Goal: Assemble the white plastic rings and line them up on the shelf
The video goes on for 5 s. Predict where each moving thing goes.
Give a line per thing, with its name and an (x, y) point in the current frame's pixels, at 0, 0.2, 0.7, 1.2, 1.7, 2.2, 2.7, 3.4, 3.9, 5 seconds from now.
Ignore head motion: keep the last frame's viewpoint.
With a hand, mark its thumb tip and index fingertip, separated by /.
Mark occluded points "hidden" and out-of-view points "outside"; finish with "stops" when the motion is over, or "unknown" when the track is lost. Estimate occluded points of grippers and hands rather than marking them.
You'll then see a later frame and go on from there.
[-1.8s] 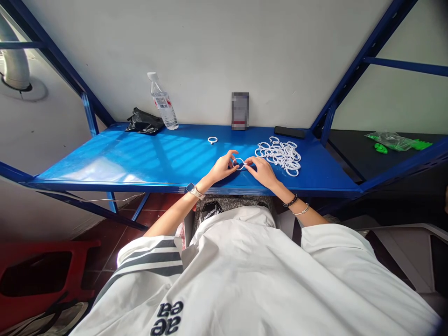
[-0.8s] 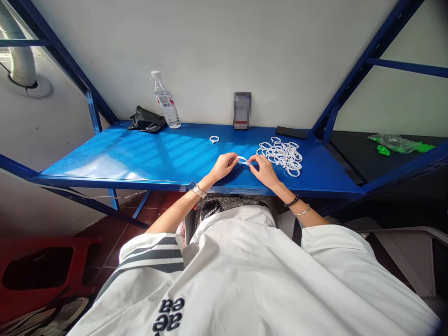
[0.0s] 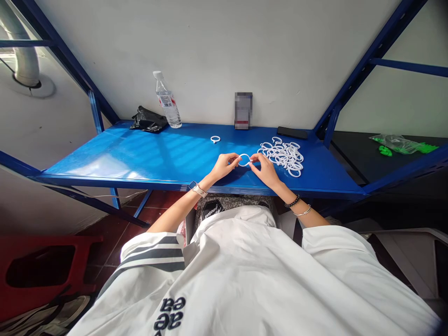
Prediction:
left hand: (244, 157)/(241, 163) (244, 157)/(241, 164) (245, 158)/(243, 160) (249, 166)/(246, 160) (249, 166)/(245, 158) (249, 165)/(243, 162) (245, 159)/(241, 165) (244, 157)/(241, 168) (248, 165)/(245, 167) (245, 159)/(242, 165)
right hand: (249, 163)/(249, 161) (250, 162)/(248, 160) (250, 161)/(249, 162) (248, 162)/(247, 162) (248, 163)/(248, 163) (244, 166)/(245, 165) (247, 163)/(247, 168) (246, 164)/(245, 166) (248, 163)/(249, 170) (246, 165)/(246, 166)

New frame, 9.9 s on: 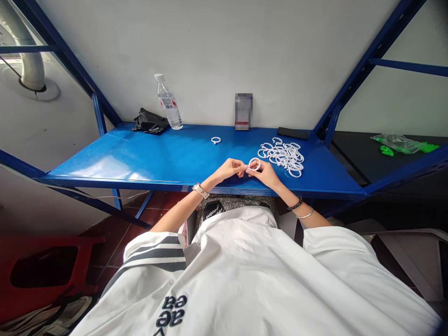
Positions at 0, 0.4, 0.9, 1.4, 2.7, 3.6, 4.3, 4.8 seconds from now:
white plastic ring: (254, 164) (254, 164) (252, 161) stops
right hand: (244, 171)/(250, 170) (244, 171)/(249, 170) (246, 170)/(246, 158) (255, 158)/(248, 161) (253, 160)/(250, 159) (251, 162)/(249, 159) (255, 158)/(251, 162) (254, 161)/(249, 164)

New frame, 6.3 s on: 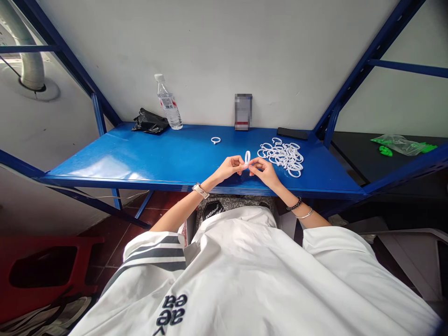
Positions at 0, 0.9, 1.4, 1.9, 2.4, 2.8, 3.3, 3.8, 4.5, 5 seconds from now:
left hand: (251, 166)/(243, 167) (252, 167)/(245, 171) (251, 163)/(247, 170) (249, 161)/(246, 171) (250, 164)/(252, 166) (252, 165)/(251, 166) (251, 164)/(250, 167) stops

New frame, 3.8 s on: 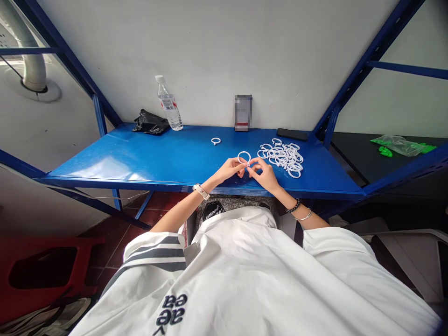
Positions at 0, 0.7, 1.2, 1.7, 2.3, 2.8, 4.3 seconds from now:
left hand: (251, 163)/(247, 168) (251, 164)/(248, 167) (250, 165)/(246, 169) (250, 166)/(246, 170) (250, 166)/(245, 170) (252, 167)/(241, 169) (250, 166)/(251, 151)
right hand: (247, 168)/(249, 167) (248, 166)/(249, 167) (247, 167)/(250, 162) (246, 168)/(248, 166) (245, 169)/(248, 166) (249, 165)/(249, 164) (256, 158)/(252, 166)

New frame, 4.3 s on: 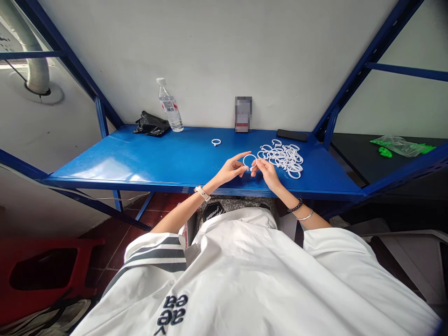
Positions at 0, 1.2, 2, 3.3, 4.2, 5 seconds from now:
right hand: (256, 159)/(252, 167) (251, 166)/(250, 155) (251, 166)/(250, 157) stops

